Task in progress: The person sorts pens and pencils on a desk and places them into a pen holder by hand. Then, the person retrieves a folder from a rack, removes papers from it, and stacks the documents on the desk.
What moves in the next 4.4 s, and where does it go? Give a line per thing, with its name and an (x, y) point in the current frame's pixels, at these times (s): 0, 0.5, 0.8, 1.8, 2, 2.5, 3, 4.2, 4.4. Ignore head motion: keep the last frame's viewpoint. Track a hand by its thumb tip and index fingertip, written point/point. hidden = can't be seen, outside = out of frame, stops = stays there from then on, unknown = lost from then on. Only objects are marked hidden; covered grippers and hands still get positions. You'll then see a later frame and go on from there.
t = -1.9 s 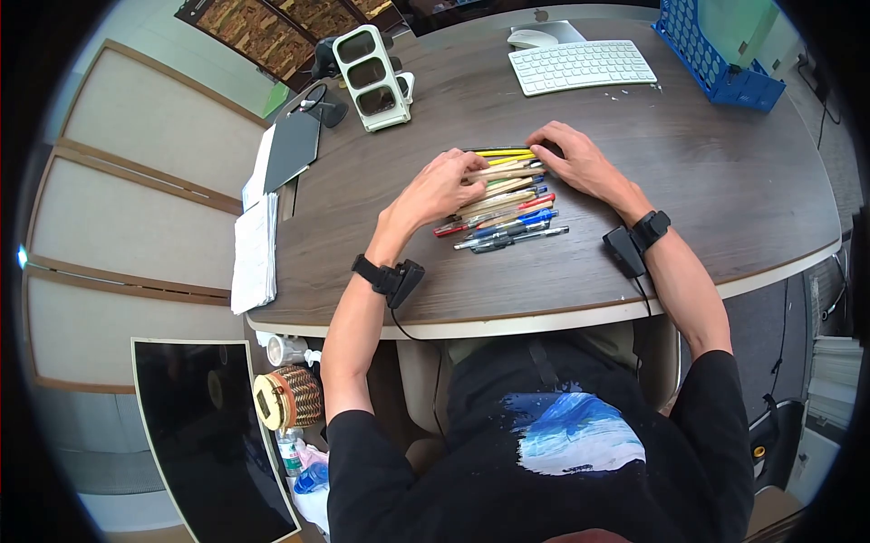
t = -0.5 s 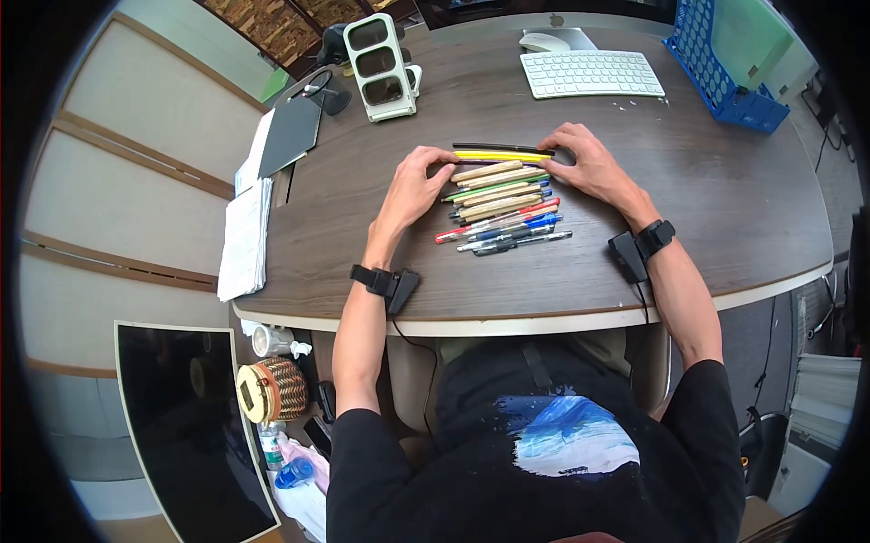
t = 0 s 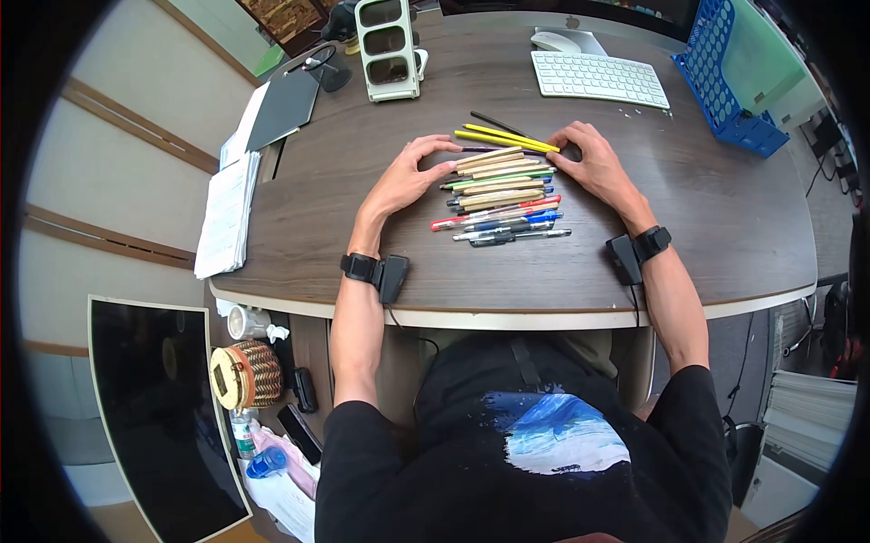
bunch of long yellow, green and dark pencils: (507, 137) (503, 138) (504, 139) (513, 138) (534, 112) stops
right hand: (552, 155)/(553, 145) (554, 153)/(554, 143) (554, 155)/(551, 144) (561, 152)/(560, 141) (571, 142)/(575, 134) (567, 142)/(579, 138) (597, 139)/(605, 125) (583, 150)/(579, 135) (575, 140)/(576, 130)

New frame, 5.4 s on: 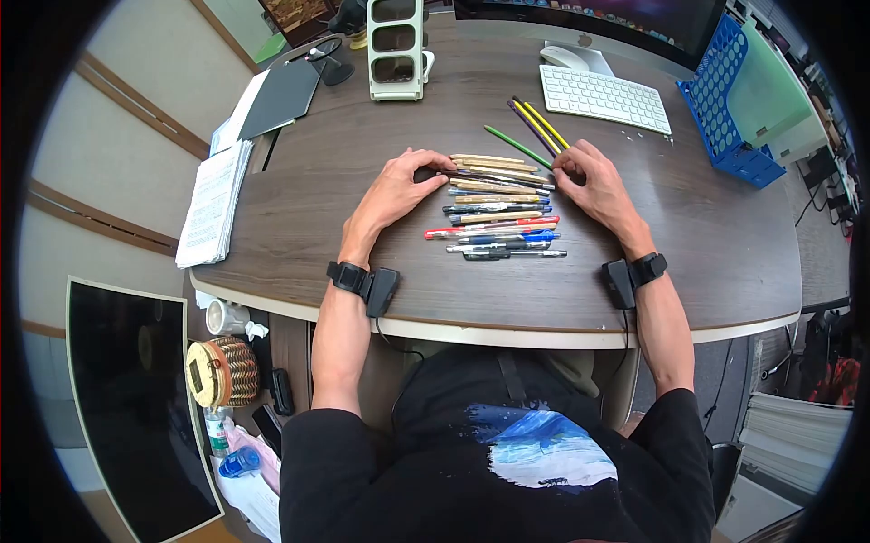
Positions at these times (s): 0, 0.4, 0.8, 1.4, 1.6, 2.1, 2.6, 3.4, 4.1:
bunch of long yellow, green and dark pencils: (538, 130) (538, 130) (538, 130) (540, 125) (549, 126) (556, 130) stops
bunch of short natural wood pencils: (492, 171) (492, 171) (492, 171) (500, 175) (500, 172) (485, 154) (464, 147) (416, 135) (409, 142)
left hand: (448, 177)/(451, 168) (447, 163)/(451, 155) (449, 159)/(452, 145) (475, 186)/(481, 173) (474, 185)/(478, 172) (463, 172)/(459, 162) (454, 171)/(446, 158) (429, 157)/(422, 147) (463, 198)/(465, 189)
right hand: (559, 176)/(562, 169) (545, 194)/(547, 179) (545, 185)/(541, 167) (560, 170)/(561, 155) (572, 159)/(574, 146) (548, 176)/(548, 168) (535, 192)/(534, 185) (540, 193)/(538, 188) (542, 189)/(538, 176)

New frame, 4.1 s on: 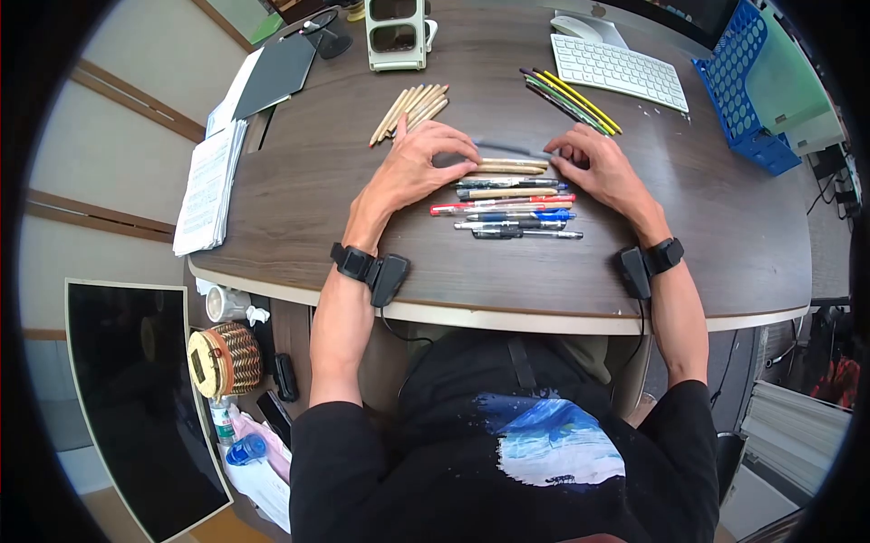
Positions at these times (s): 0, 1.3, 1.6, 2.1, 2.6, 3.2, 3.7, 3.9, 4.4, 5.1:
bunch of ballpoint pens: (510, 213) (510, 213) (510, 213) (510, 213) (510, 213) (510, 213) (509, 197) (510, 192) (511, 199) (511, 199)
left hand: (472, 172)/(473, 162) (481, 196)/(477, 158) (475, 183)/(470, 160) (471, 175)/(467, 165) (461, 168)/(456, 159) (425, 139)/(410, 134) (479, 198)/(462, 166) (478, 197)/(461, 170) (475, 168)/(458, 152) (482, 174)/(479, 158)
right hand: (557, 163)/(552, 150) (548, 172)/(549, 167) (555, 159)/(555, 153) (552, 160)/(549, 144) (562, 153)/(561, 138) (561, 160)/(557, 145) (536, 194)/(535, 164) (545, 193)/(545, 170) (551, 214)/(552, 200) (534, 173)/(536, 162)

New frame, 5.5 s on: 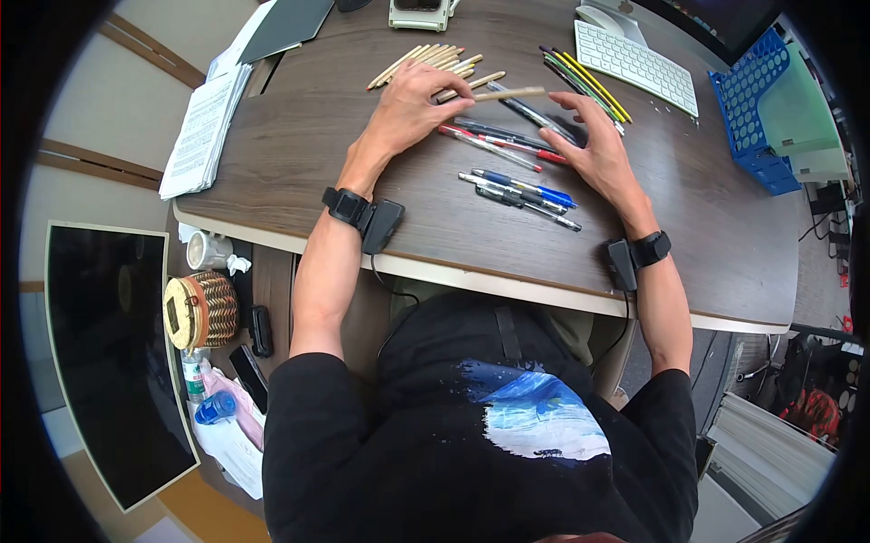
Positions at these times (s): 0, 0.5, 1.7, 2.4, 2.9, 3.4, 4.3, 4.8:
bunch of ballpoint pens: (518, 163) (516, 154) (492, 155) (482, 152) (499, 153) (583, 73) (479, 129) (467, 99)
left hand: (471, 110)/(466, 101) (456, 107)/(451, 100) (464, 61)/(460, 51) (465, 85)/(471, 72) (466, 85)/(473, 72) (464, 70)/(468, 58) (502, 98)/(516, 102) (493, 81)/(495, 86)
right hand: (544, 135)/(554, 96) (533, 162)/(537, 117) (520, 198)/(508, 128) (525, 188)/(514, 144) (536, 181)/(539, 152) (538, 81)/(549, 91) (452, 142)/(463, 155) (455, 136)/(468, 152)

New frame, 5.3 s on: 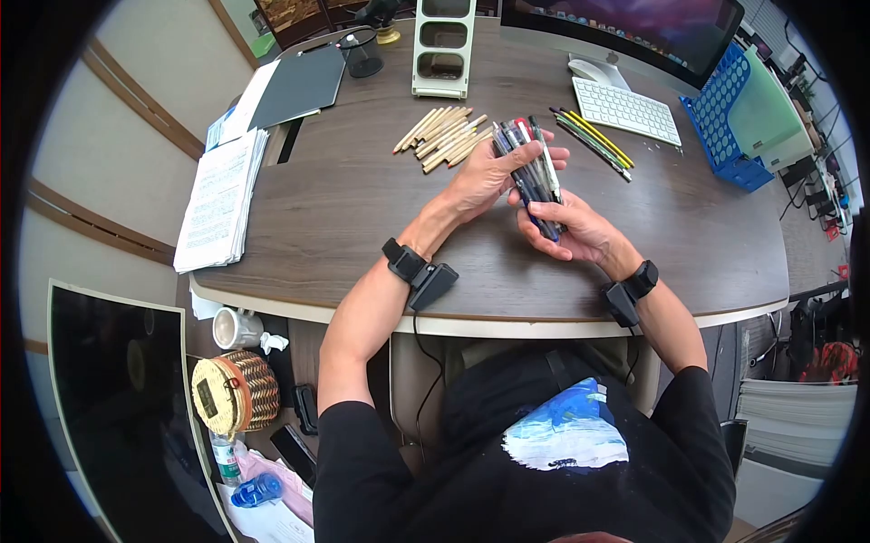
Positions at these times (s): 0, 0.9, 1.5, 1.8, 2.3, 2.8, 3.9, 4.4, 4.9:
bunch of long yellow, green and dark pencils: (593, 141) (593, 141) (593, 141) (593, 141) (593, 141) hidden (581, 131) (587, 95) (597, 103)
bunch of ballpoint pens: (531, 176) (524, 78) (440, 81) (434, 84) (437, 84) (437, 74) stops
left hand: (535, 139)/(547, 137) (524, 165)/(516, 169) (528, 189)/(526, 183) (525, 190)/(525, 185) (525, 191)/(523, 185) (529, 196)/(520, 193) stops
right hand: (534, 203)/(511, 203) (505, 105)/(510, 113) (421, 87)/(419, 98) (419, 83)/(414, 95) (427, 73)/(408, 94) (447, 64)/(430, 95) (597, 161)/(601, 135) (588, 113)/(595, 114) (579, 107)/(578, 114)

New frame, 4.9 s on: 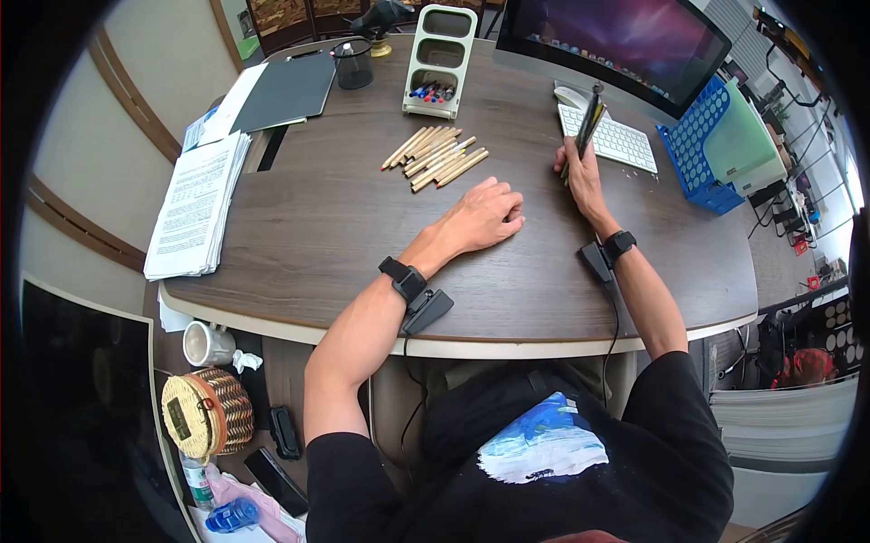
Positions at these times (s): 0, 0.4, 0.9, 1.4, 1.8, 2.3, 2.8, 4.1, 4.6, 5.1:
bunch of long yellow, green and dark pencils: (586, 132) (547, 100) (461, 64) (434, 53) (428, 62) (428, 62) (428, 62) hidden hidden hidden
bunch of short natural wood pencils: (435, 157) (435, 157) (435, 157) (435, 157) (435, 157) (427, 159) (457, 149) (554, 180) (553, 192) (552, 192)
left hand: (521, 220)/(510, 216) (520, 221)/(507, 217) (518, 219)/(506, 219) (520, 219)/(509, 217) (518, 217)/(509, 216) (518, 218)/(509, 217) (518, 218)/(512, 212) (507, 206)/(503, 206) (493, 221)/(491, 218) (495, 209)/(495, 209)
right hand: (568, 136)/(566, 141) (533, 121)/(540, 132) (474, 83)/(492, 86) (439, 70)/(444, 46) (439, 121)/(419, 88) (464, 174)/(397, 145) (480, 167)/(453, 135) (536, 178)/(540, 179) (534, 185)/(534, 186) (536, 185)/(533, 188)

